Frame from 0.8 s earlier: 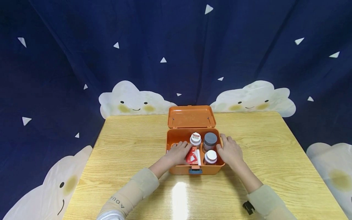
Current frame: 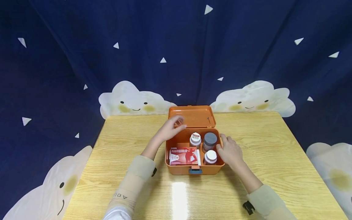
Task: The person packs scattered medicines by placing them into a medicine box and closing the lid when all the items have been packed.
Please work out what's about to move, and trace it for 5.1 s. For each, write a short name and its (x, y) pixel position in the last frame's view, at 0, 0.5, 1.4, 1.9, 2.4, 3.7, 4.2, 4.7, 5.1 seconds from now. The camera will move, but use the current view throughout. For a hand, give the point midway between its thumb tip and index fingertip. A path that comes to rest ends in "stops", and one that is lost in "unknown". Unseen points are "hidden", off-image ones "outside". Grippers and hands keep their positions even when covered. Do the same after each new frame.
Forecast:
left hand: (187, 123) (168, 110) (174, 116) (173, 114) (172, 106) (172, 100) (171, 113) (172, 120) (173, 130)
right hand: (220, 139) (221, 139) (220, 139) (221, 139) (221, 139) (220, 139) (221, 136) (229, 118) (221, 129)

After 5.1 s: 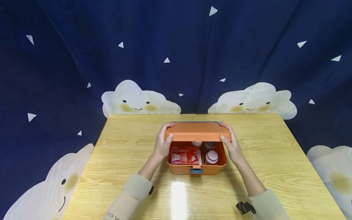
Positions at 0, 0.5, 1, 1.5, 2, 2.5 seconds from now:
left hand: (175, 129) (176, 144) (177, 151) stops
right hand: (223, 129) (220, 142) (220, 151) stops

